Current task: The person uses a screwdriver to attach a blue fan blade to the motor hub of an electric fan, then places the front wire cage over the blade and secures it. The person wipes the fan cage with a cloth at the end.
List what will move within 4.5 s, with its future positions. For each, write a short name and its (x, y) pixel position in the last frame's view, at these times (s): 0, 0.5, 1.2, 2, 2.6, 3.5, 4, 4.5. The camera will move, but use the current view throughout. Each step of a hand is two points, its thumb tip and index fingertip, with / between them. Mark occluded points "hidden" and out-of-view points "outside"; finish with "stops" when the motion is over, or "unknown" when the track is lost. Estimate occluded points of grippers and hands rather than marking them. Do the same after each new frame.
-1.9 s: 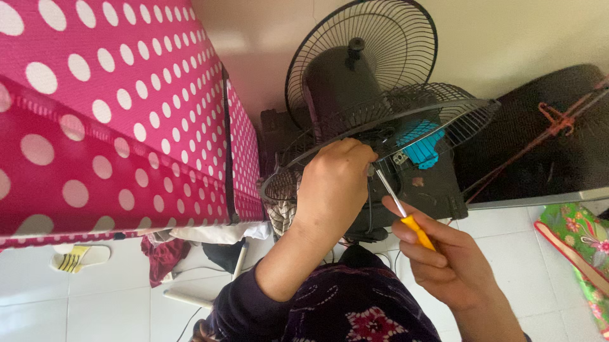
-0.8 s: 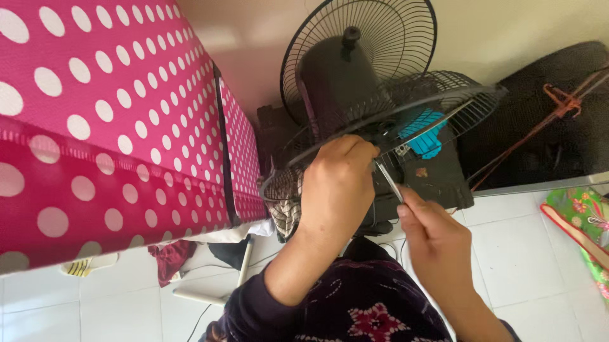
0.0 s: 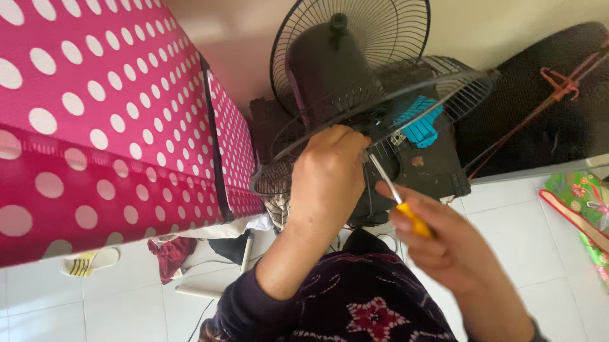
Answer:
yellow-handled screwdriver: (402, 205) (388, 184) (392, 202) (434, 200) (432, 136) (440, 180) (424, 149) (409, 144)
blue fan blade: (409, 122) (408, 119) (412, 125) (414, 118) (290, 156) (367, 151) (344, 158) (356, 155)
blue fan blade: (418, 123) (418, 123) (418, 123) (418, 123) (412, 119) (440, 165) (416, 119) (404, 118)
left hand: (355, 153)/(364, 143) (354, 148)/(362, 145) (355, 152)/(363, 146) (351, 153)/(356, 146) (321, 162)/(340, 164) (342, 182)/(338, 165) (350, 169)/(338, 139) (342, 161)/(334, 140)
right hand: (404, 207)/(381, 190) (396, 213)/(400, 183) (398, 218)/(398, 193) (439, 200)/(421, 189) (414, 135)/(433, 131) (414, 169)/(412, 166) (395, 136)/(398, 130) (380, 136)/(382, 133)

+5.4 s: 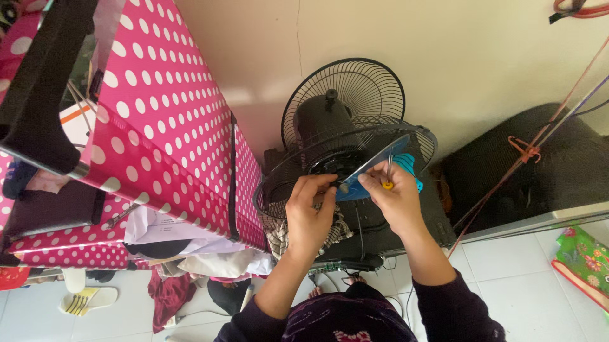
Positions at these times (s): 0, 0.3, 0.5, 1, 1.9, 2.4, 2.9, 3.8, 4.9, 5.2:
yellow-handled screwdriver: (388, 183) (385, 185) (383, 183) (387, 185) (414, 214) (373, 222) (388, 238) (385, 199) (387, 190) (384, 192)
left hand: (333, 189)/(333, 178) (333, 188)/(332, 179) (335, 188)/(333, 179) (340, 183)/(335, 179) (339, 183)/(335, 179) (337, 186)/(333, 182) (337, 186)/(332, 184) (339, 186)/(336, 182) (344, 186)/(347, 173) (343, 186)/(347, 174)
right hand: (362, 177)/(365, 176) (360, 176)/(366, 176) (359, 176)/(365, 175) (363, 176)/(366, 176) (392, 208)/(389, 206) (367, 223)/(368, 218) (375, 242)/(377, 240) (360, 187)/(365, 184) stops

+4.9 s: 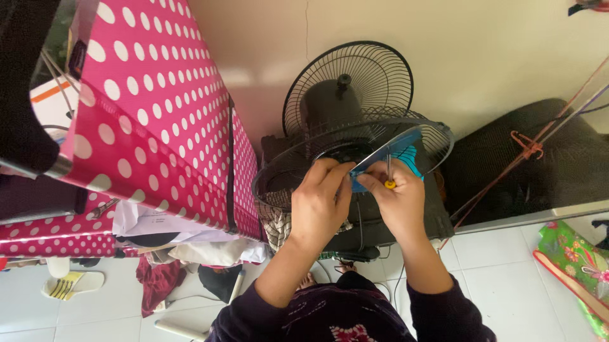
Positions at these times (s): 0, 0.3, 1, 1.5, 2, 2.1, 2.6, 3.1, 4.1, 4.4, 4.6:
yellow-handled screwdriver: (389, 182) (386, 184) (394, 179) (398, 176) (394, 186) (392, 188) (401, 196) (378, 221) (383, 235) (382, 223) (388, 232)
blue fan blade: (359, 186) (357, 186) (359, 187) (364, 186) (364, 186) (362, 186) (371, 181) stops
blue fan blade: (388, 149) (388, 150) (385, 151) (384, 152) (387, 160) (386, 163) (388, 156) stops
right hand: (361, 177)/(368, 173) (360, 176)/(367, 173) (360, 177)/(365, 177) (366, 181)/(369, 175) (365, 178)/(371, 177) (365, 176)/(371, 175) (388, 199)/(387, 179) (376, 232)/(378, 204) (386, 236)/(377, 219) (379, 233)/(382, 213) (389, 232)/(373, 218)

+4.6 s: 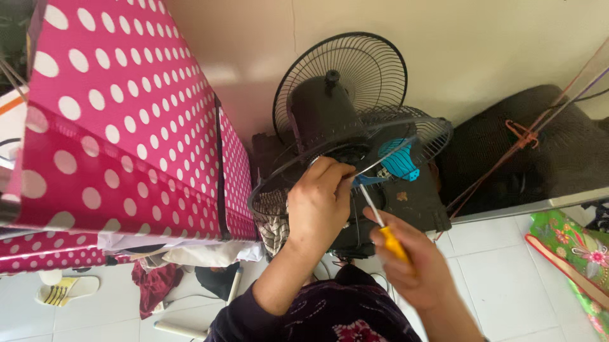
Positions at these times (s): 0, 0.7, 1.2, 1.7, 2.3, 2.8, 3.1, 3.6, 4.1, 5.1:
yellow-handled screwdriver: (385, 230) (386, 228) (383, 225) (376, 224) (376, 232) (381, 216) (383, 229) (384, 231) (383, 220) (392, 234)
left hand: (348, 178)/(351, 170) (342, 181)/(350, 170) (339, 179)/(348, 167) (339, 181)/(348, 168) (336, 186)/(347, 170) (338, 183)/(349, 171) (335, 187)/(348, 170) (340, 191)/(351, 175) stops
right hand: (387, 230)/(370, 216) (389, 233)/(373, 212) (375, 233)/(367, 208) (375, 222)/(371, 199) (377, 228)/(364, 219) (382, 230)/(379, 213) (386, 232)/(380, 218) (383, 234)/(370, 217) (386, 233)/(384, 210) (391, 234)/(376, 224)

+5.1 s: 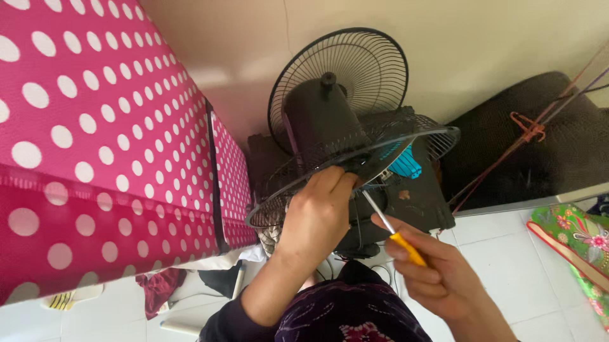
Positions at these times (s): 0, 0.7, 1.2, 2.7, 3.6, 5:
yellow-handled screwdriver: (395, 236) (398, 234) (391, 218) (427, 223) (360, 204) (405, 193)
blue fan blade: (369, 187) hidden hidden (363, 191) (365, 188) (350, 195)
left hand: (341, 198)/(353, 179) (343, 195)/(355, 180) (347, 196)/(356, 180) (342, 192)/(349, 176) (328, 188)/(329, 175) (333, 182)/(339, 170)
right hand: (394, 236)/(378, 225) (394, 250)/(383, 222) (400, 245)/(401, 215) (422, 233)/(415, 225) (360, 205)/(360, 202) (388, 171)/(391, 169)

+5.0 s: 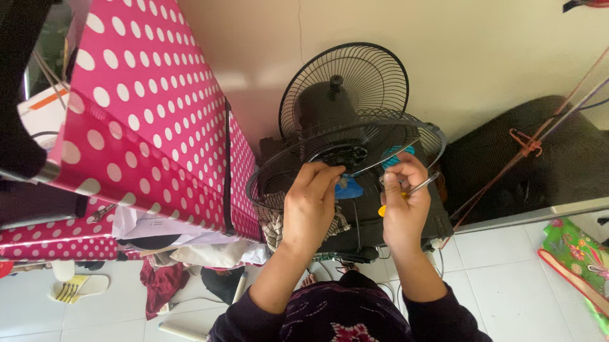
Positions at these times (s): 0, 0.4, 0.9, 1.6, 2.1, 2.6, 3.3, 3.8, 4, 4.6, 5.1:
yellow-handled screwdriver: (403, 196) (398, 214) (402, 207) (399, 196) (392, 210) (383, 208) (387, 219) (383, 203) stops
blue fan blade: (348, 189) (350, 190) (366, 180) (356, 182) (348, 188) (346, 184) (346, 184) (342, 192) stops
blue fan blade: (385, 159) (384, 157) (339, 152) (352, 150) (375, 153) (375, 172) (375, 172) (380, 172) (379, 169) stops
left hand: (335, 179)/(341, 168) (329, 183)/(335, 170) (321, 169)/(318, 158) (332, 172)/(327, 165) (327, 183)/(334, 168) (339, 198)/(342, 186) (345, 217)/(351, 206) (340, 186)/(341, 167) stops
right hand: (387, 175)/(390, 173) (379, 196)/(379, 190) (369, 185)/(382, 171) (381, 179)/(378, 173) (362, 194)/(361, 187) (355, 202)/(355, 198) (359, 216)/(358, 211) (355, 189)/(359, 183) stops

